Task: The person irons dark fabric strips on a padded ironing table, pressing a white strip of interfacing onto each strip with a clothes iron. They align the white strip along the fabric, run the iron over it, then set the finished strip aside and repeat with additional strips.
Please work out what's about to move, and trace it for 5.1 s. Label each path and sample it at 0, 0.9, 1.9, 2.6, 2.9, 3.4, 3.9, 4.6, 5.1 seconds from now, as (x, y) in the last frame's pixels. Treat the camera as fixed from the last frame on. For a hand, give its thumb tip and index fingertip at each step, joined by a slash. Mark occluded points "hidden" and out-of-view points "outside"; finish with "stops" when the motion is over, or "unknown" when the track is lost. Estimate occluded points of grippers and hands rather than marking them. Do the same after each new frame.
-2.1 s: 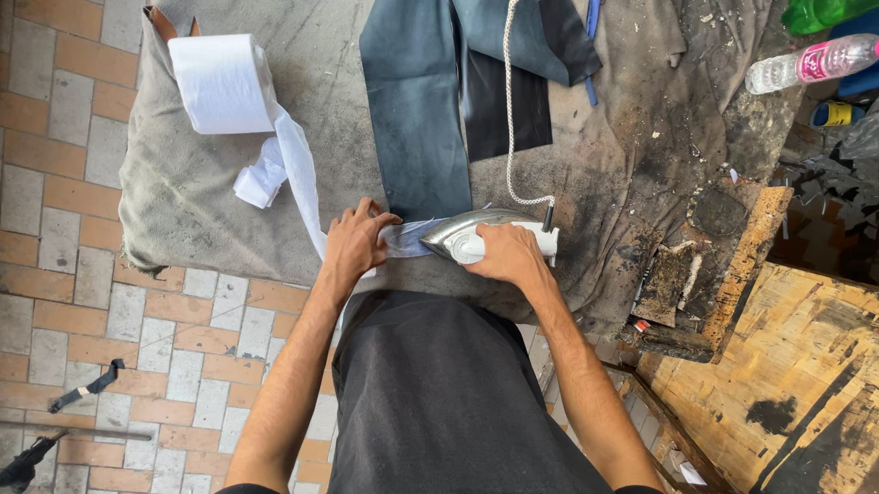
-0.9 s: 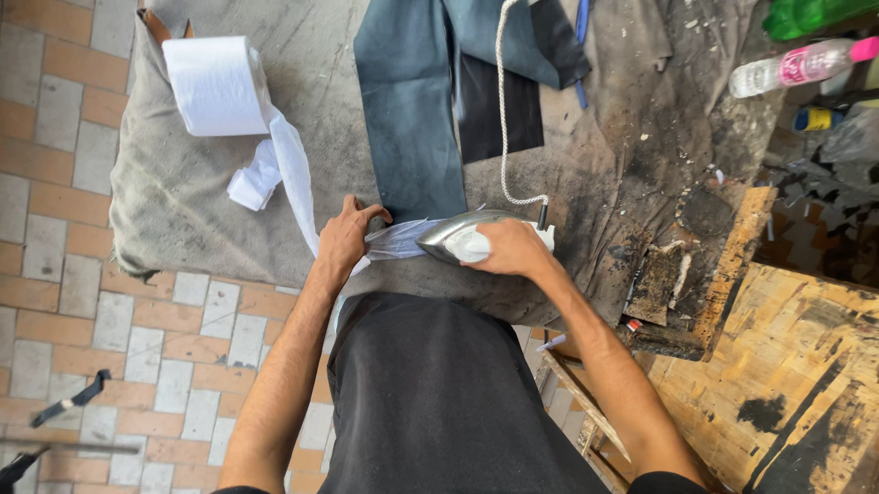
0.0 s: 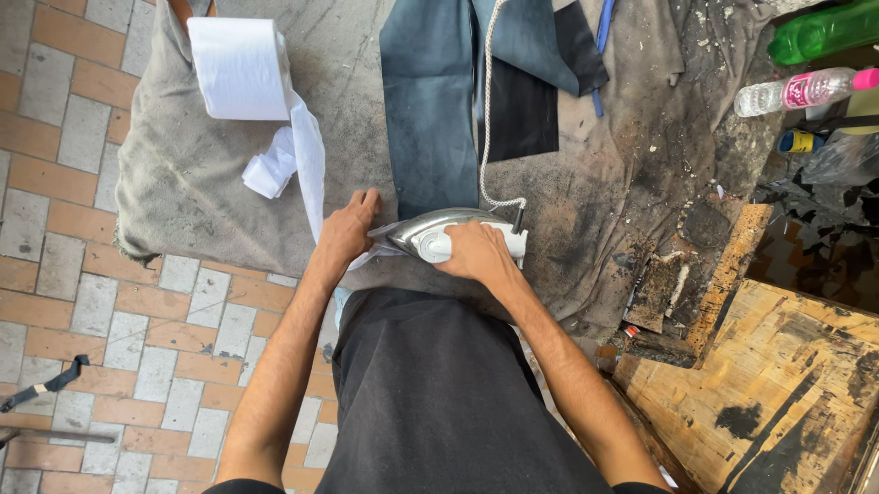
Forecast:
white clothes iron: (457, 239) (457, 241) (460, 236) (474, 243) (456, 240) (456, 239) (473, 243) (586, 253) (580, 251)
dark teal fabric strip: (429, 110) (429, 110) (430, 103) (426, 101) (429, 88) (425, 90) (420, 67) (435, 78) (444, 62)
white interfacing strip on roll: (310, 172) (315, 201) (295, 188) stops
left hand: (370, 238)/(375, 206) (388, 250)/(374, 250) (355, 212)/(396, 194) (400, 174)/(380, 144) (406, 177)/(385, 166) (399, 185)/(382, 195) (388, 173)/(366, 181) (419, 253)/(422, 231) (434, 177)/(428, 170)
right hand: (437, 263)/(449, 241) (425, 267)/(457, 258) (424, 254)/(453, 245) (439, 256)/(467, 241) (422, 262)/(445, 254) (422, 264)/(448, 263) (421, 258)/(455, 256) (584, 230)/(602, 232) (577, 232)/(607, 232)

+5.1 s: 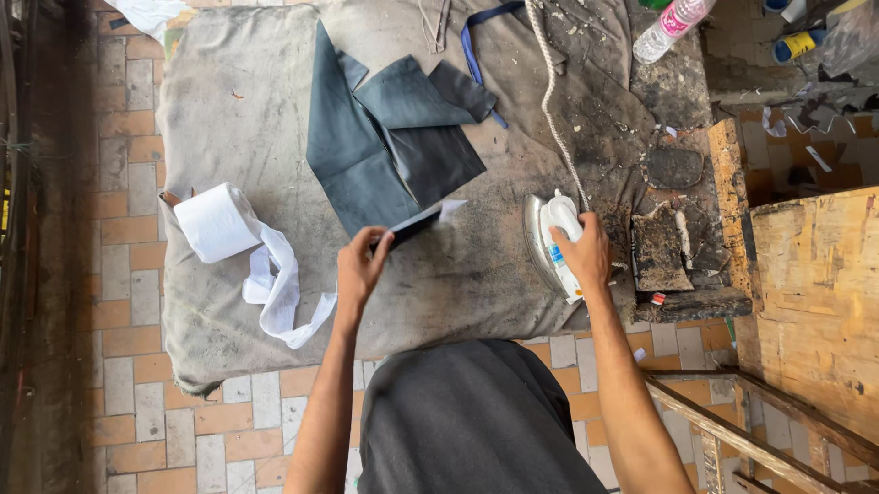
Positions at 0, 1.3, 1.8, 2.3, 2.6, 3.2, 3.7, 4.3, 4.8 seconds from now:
dark teal fabric strip: (354, 151) (390, 162) (388, 161) (388, 157) (389, 157) (387, 160) (388, 160) (382, 167) (385, 111)
left hand: (389, 237)/(384, 234) (459, 240)/(457, 237) (465, 250)/(455, 227) (459, 257)/(461, 232) (450, 263)/(456, 248) (440, 256)/(450, 247) (430, 259)/(446, 249) (413, 260)/(429, 240) (387, 197)/(409, 170)
right hand: (550, 229)/(580, 217) (493, 241)/(492, 239) (481, 249)/(484, 241) (476, 258)/(481, 244) (470, 272)/(474, 256) (466, 263)/(470, 259) (470, 263)/(465, 263) (481, 296)/(478, 296) (471, 221)/(492, 213)

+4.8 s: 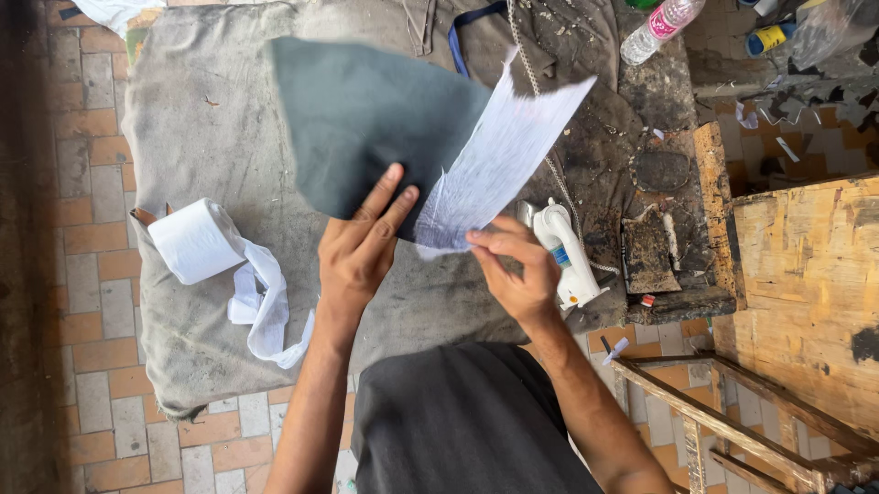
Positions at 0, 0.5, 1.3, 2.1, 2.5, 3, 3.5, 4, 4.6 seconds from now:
white clothes iron: (563, 254) (556, 248) (451, 297) (461, 306) (462, 310) (450, 302) (551, 268) (664, 252) (669, 255)
dark teal fabric strip: (378, 130) (351, 188) (348, 188) (356, 193) (357, 195) (347, 189) (350, 182) (345, 178) (419, 207)
left hand: (382, 219)/(407, 194) (397, 300)/(412, 272) (380, 279)/(390, 258) (378, 289)/(381, 254) (383, 294)/(383, 258) (366, 282)/(371, 251) (373, 282)/(372, 254) (412, 302)/(413, 292) (464, 374)/(465, 314)
right hand: (469, 241)/(492, 235) (552, 258)/(586, 235) (427, 316)/(443, 299) (439, 329)/(450, 318) (443, 334)/(460, 325) (427, 325)/(432, 315) (544, 296)/(558, 270) (647, 238)/(669, 236) (492, 384)/(489, 373)

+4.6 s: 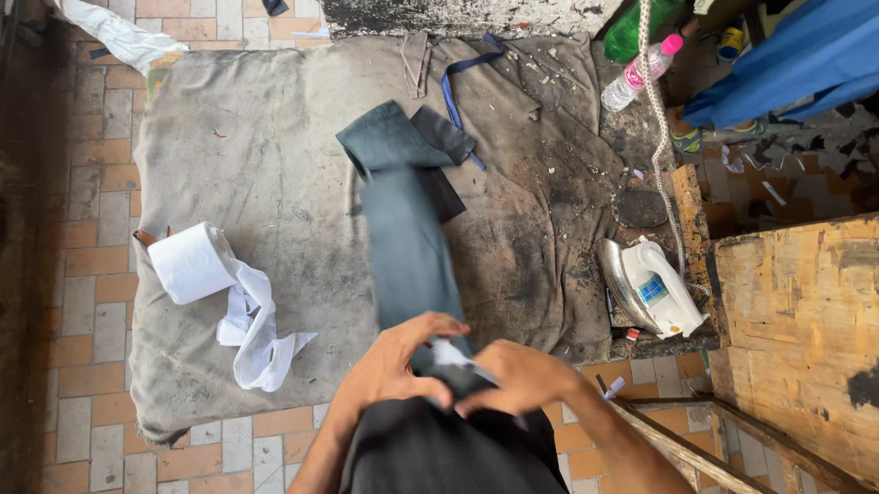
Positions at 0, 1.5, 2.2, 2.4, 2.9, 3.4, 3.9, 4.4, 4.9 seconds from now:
dark teal fabric strip: (405, 233) (561, 183) stops
dark teal fabric strip: (445, 192) (479, 279) (396, 194) (401, 244) (386, 213) (379, 200) stops
white interfacing strip on roll: (258, 329) (258, 329) (258, 329) (258, 329) (258, 329) (258, 329) (282, 336) (356, 346) (374, 304)
left hand: (444, 398)/(447, 337) (467, 279)/(480, 266) (317, 9)/outside (369, 183)/(371, 157) (401, 259)/(382, 183) (382, 302)/(377, 290) (345, 383)/(341, 359) (382, 354)/(363, 337) (375, 334)/(367, 295)
right hand: (473, 411)/(471, 399) (481, 321)/(494, 264) (446, 316)/(450, 275) (440, 342)/(443, 318) (444, 330)/(448, 311) (464, 339)/(471, 323) (410, 355)/(401, 313) (424, 344)/(427, 334) (488, 314)/(480, 296)

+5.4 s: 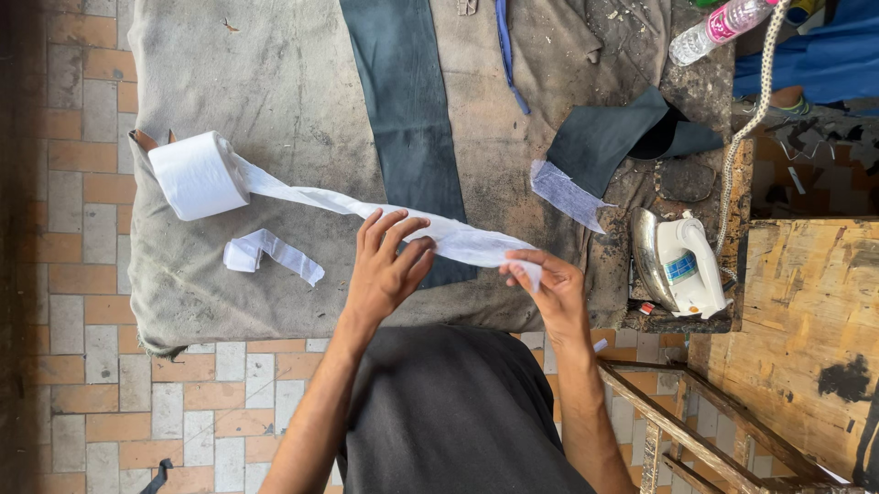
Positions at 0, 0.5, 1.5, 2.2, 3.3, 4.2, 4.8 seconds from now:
white interfacing strip on roll: (412, 226) (407, 284) (404, 273) (408, 270) (409, 268) (408, 267) (409, 259)
left hand: (433, 255)/(429, 243) (413, 281)/(400, 272) (384, 272)/(379, 272) (381, 280)/(371, 268) (371, 291)/(384, 280) (374, 302)/(379, 280) (385, 293)/(386, 259)
right hand: (513, 272)/(510, 253) (502, 257)/(498, 256) (483, 249)/(485, 242) (483, 260)/(481, 250) (475, 266)/(481, 249) (470, 267)/(471, 261) (471, 273)/(468, 246)

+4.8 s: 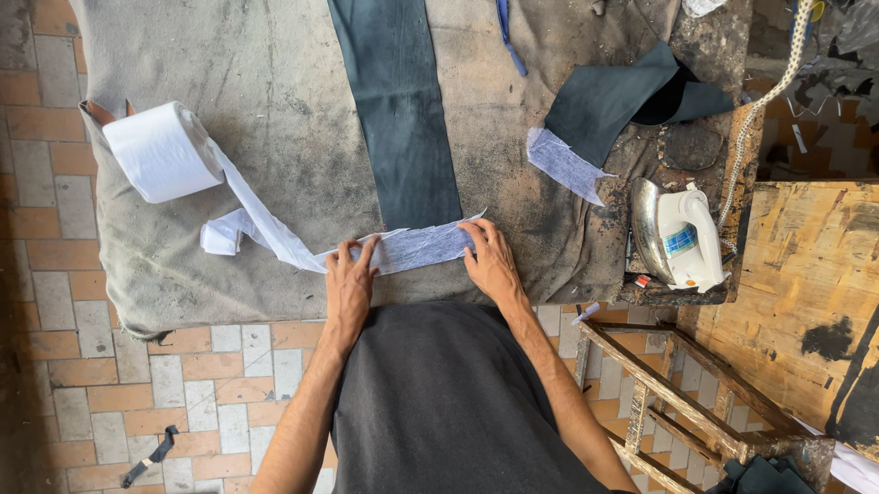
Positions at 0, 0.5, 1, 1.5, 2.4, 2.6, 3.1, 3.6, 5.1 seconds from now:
white interfacing strip on roll: (396, 251) (397, 250) (400, 249) (400, 248) (402, 250) (399, 249) (400, 250) (394, 251) (370, 252)
left hand: (375, 270)/(375, 236) (373, 268)/(381, 238) (374, 267)/(380, 235) (376, 267)/(382, 235) (374, 271)/(381, 236) (373, 271)/(380, 236) (373, 271)/(379, 236) (363, 274)/(368, 237) (395, 257)/(446, 248)
right hand: (464, 248)/(460, 221) (463, 248)/(463, 209) (464, 247)/(474, 205) (606, 218)/(634, 196) (483, 252)/(486, 245) (483, 251)/(487, 246) (472, 246)/(483, 232) (478, 247)/(469, 210) (592, 212)/(604, 186)

